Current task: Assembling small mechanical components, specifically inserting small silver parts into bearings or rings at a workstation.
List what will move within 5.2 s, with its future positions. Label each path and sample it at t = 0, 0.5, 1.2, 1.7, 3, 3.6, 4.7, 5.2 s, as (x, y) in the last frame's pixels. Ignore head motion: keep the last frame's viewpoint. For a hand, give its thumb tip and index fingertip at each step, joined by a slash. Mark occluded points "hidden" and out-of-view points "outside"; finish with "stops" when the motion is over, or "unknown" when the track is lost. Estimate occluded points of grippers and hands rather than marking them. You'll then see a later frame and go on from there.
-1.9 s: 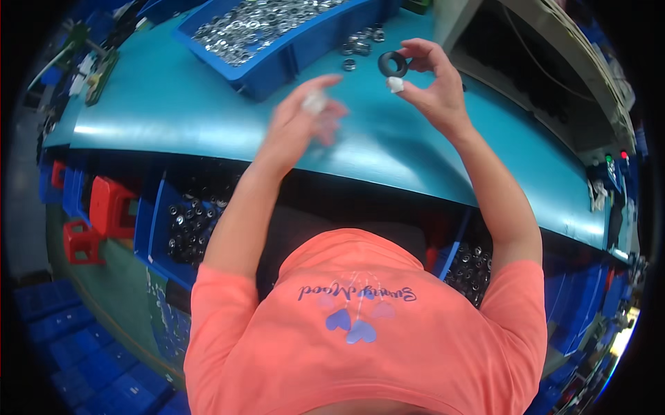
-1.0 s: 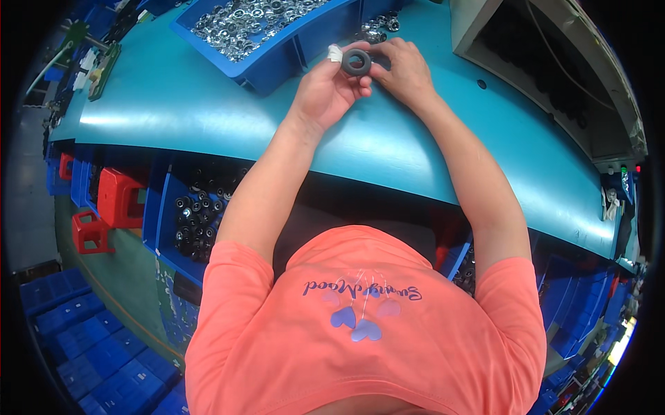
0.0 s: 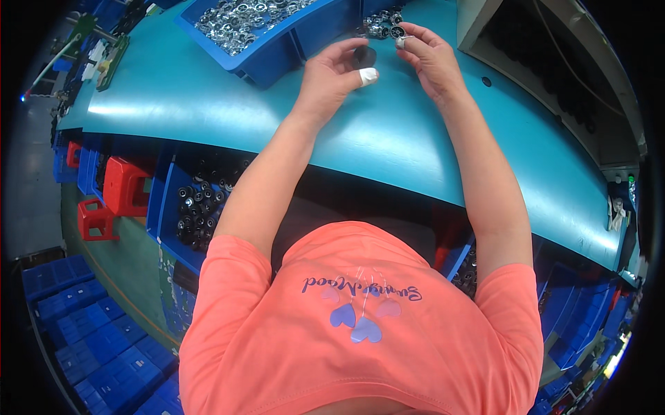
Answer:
black rubber tire: (363, 57) (358, 61) (350, 50) (352, 48) (351, 52) (357, 59) (344, 59) (345, 58)
silver wheel hub: (397, 32) (391, 39) (375, 42) (384, 33) (365, 53) (361, 56) (345, 58) (345, 57)
left hand: (376, 75)/(367, 45) (372, 80)/(361, 49) (347, 56)/(357, 41) (345, 56)/(359, 38) (334, 49)/(355, 37) (356, 58)/(368, 41) (350, 55)/(354, 48) (347, 56)/(351, 44)
right hand: (400, 39)/(399, 27) (396, 45)/(391, 32) (379, 54)/(375, 34) (385, 46)/(385, 25) (364, 63)/(365, 43) (366, 65)/(359, 47) (363, 70)/(354, 57) (360, 69)/(355, 56)

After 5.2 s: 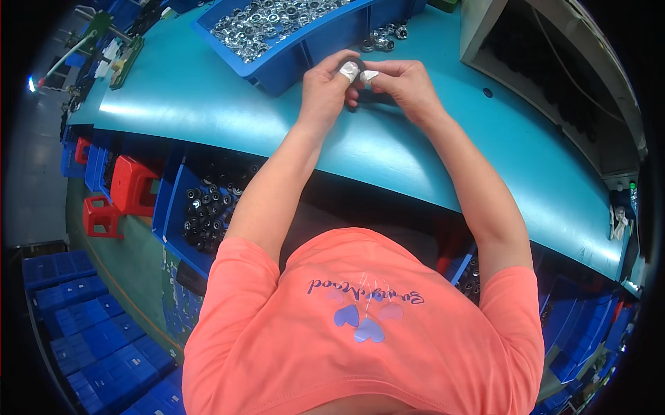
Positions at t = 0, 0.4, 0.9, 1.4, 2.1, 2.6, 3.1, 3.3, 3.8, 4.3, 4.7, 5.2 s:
black rubber tire: (352, 70) (359, 64) (369, 69) (365, 71) (369, 73) (315, 121) hidden hidden hidden hidden hidden hidden
silver wheel hub: (352, 68) (359, 64) (369, 70) (366, 70) (371, 72) (316, 120) hidden hidden hidden hidden hidden hidden
black rubber tire: hidden hidden hidden hidden hidden hidden hidden (499, 61) (378, 70) (371, 70) (350, 56) (350, 57)
left hand: (355, 68)/(359, 56) (370, 77)/(359, 47) (368, 85)/(368, 50) (374, 88)/(370, 59) (382, 89)/(375, 64) (332, 122)/(320, 89) (214, 190)/(200, 163) (341, 137)/(343, 103) (368, 69)/(376, 57) (385, 84)/(374, 55) (326, 52)/(367, 57) (327, 52)/(367, 59)
right hand: (366, 80)/(362, 67) (378, 73)/(367, 59) (368, 75)/(371, 65) (379, 62)/(370, 64) (376, 77)/(372, 67) (470, 71)/(470, 68) (518, 65)/(529, 59) (502, 70)/(500, 58) (409, 54)/(407, 42) (391, 56)/(395, 41) (394, 44)/(394, 34) (393, 43)/(388, 34)

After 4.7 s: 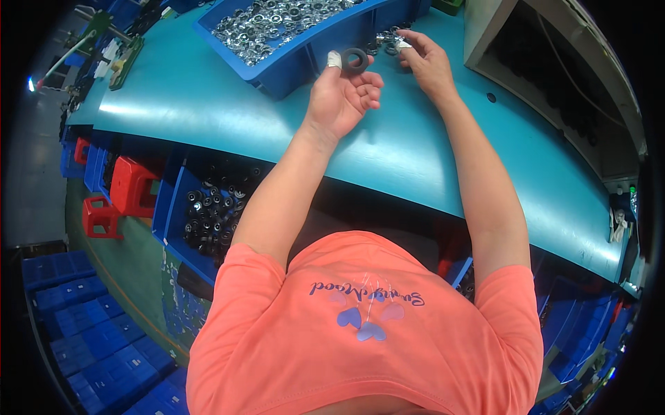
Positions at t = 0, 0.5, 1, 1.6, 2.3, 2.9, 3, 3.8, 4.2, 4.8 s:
silver wheel hub: (399, 40) (387, 41) (383, 46) (384, 47) (385, 47) (382, 55) stops
left hand: (330, 56)/(371, 61) (331, 56)/(371, 63) (330, 56)/(372, 65) (329, 59)/(372, 67) (361, 71)/(359, 57) (379, 87)/(365, 53) (379, 87)/(364, 54) (376, 86)/(364, 52) (369, 81)/(356, 49) (368, 81)/(355, 47)
right hand: (397, 47)/(398, 37) (397, 47)/(392, 37) (392, 54)/(377, 39) (393, 55)/(378, 41) (395, 55)/(380, 41) (392, 62)/(377, 46) (392, 63)/(377, 46) (390, 65)/(376, 49) (386, 66)/(375, 51) (387, 64)/(376, 44)

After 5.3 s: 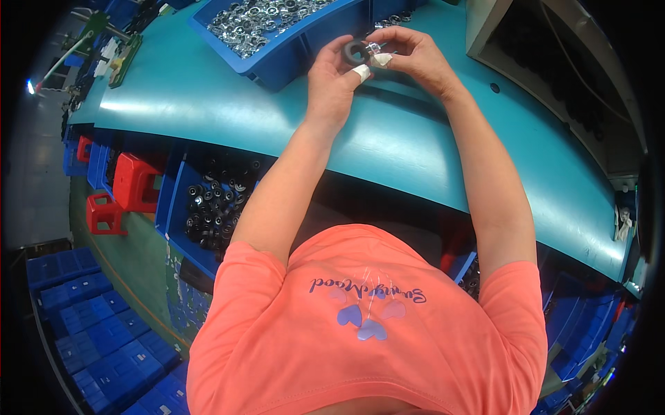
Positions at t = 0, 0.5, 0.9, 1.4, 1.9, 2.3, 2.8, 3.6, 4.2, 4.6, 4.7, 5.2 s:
silver wheel hub: (373, 49) (381, 39) (383, 37) (381, 41) (377, 39) (364, 49) (356, 55) stops
left hand: (367, 69)/(353, 38) (343, 54)/(356, 38) (330, 48)/(353, 40) (328, 50)/(352, 41) (329, 51)/(350, 40) (334, 53)/(349, 40) (351, 51)/(356, 40) (362, 54)/(362, 40) (355, 53)/(357, 45) (355, 58)/(354, 48) (358, 60)/(354, 46) (366, 72)/(359, 41)
right hand: (379, 61)/(369, 44) (392, 53)/(378, 30) (394, 51)/(378, 29) (392, 53)/(376, 32) (392, 53)/(376, 29) (366, 60)/(362, 42) (364, 63)/(353, 40) (371, 55)/(364, 49) (364, 55)/(359, 50) stops

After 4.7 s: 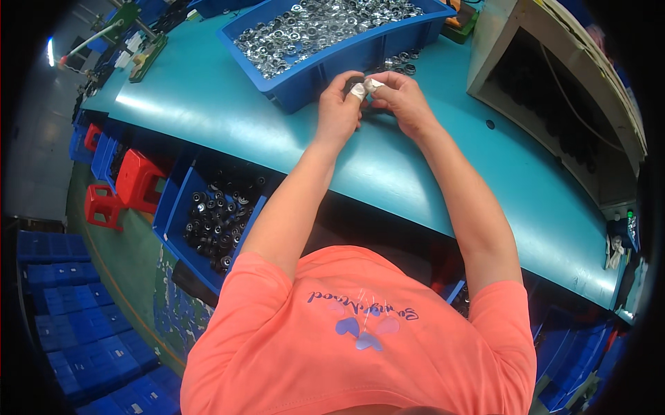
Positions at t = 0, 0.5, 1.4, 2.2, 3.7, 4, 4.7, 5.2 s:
black rubber tire: (355, 86) (372, 88) (365, 84) stops
right hand: (370, 87)/(366, 82) (369, 91)/(369, 82) (381, 88)/(370, 79) (381, 83)/(371, 79) (382, 92)/(369, 86) stops

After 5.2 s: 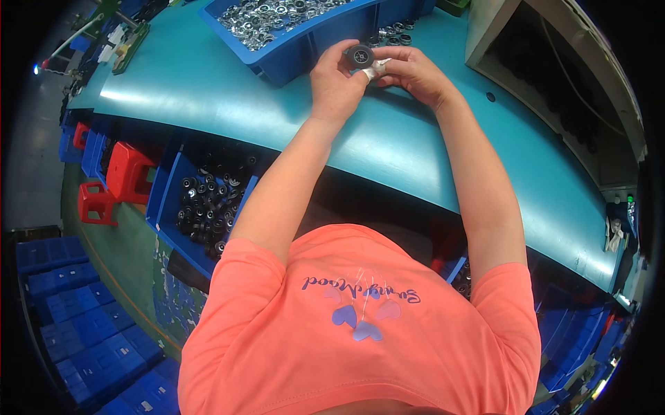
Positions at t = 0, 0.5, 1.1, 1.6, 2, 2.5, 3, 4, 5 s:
black rubber tire: (359, 57) (368, 59) (368, 67) (306, 90) hidden hidden hidden hidden hidden
silver wheel hub: (359, 57) (368, 58) (368, 66) (306, 90) hidden hidden hidden hidden hidden
black rubber tire: hidden hidden hidden (509, 57) (491, 67) (382, 74) (363, 71) (364, 77) (368, 77)
left hand: (372, 70)/(356, 44) (383, 74)/(366, 50) (385, 79)/(360, 61) (324, 102)/(303, 73) (208, 171)/(194, 153) (377, 74)/(379, 54) (373, 90)/(366, 57) (374, 95)/(367, 64) (379, 90)/(365, 67)
right hand: (380, 66)/(364, 57) (511, 61)/(509, 53) (488, 51)/(495, 39) (496, 54)/(511, 46) (492, 82)/(498, 59) (404, 80)/(389, 54) (401, 48)/(402, 32) (390, 81)/(378, 66) (388, 84)/(375, 69)

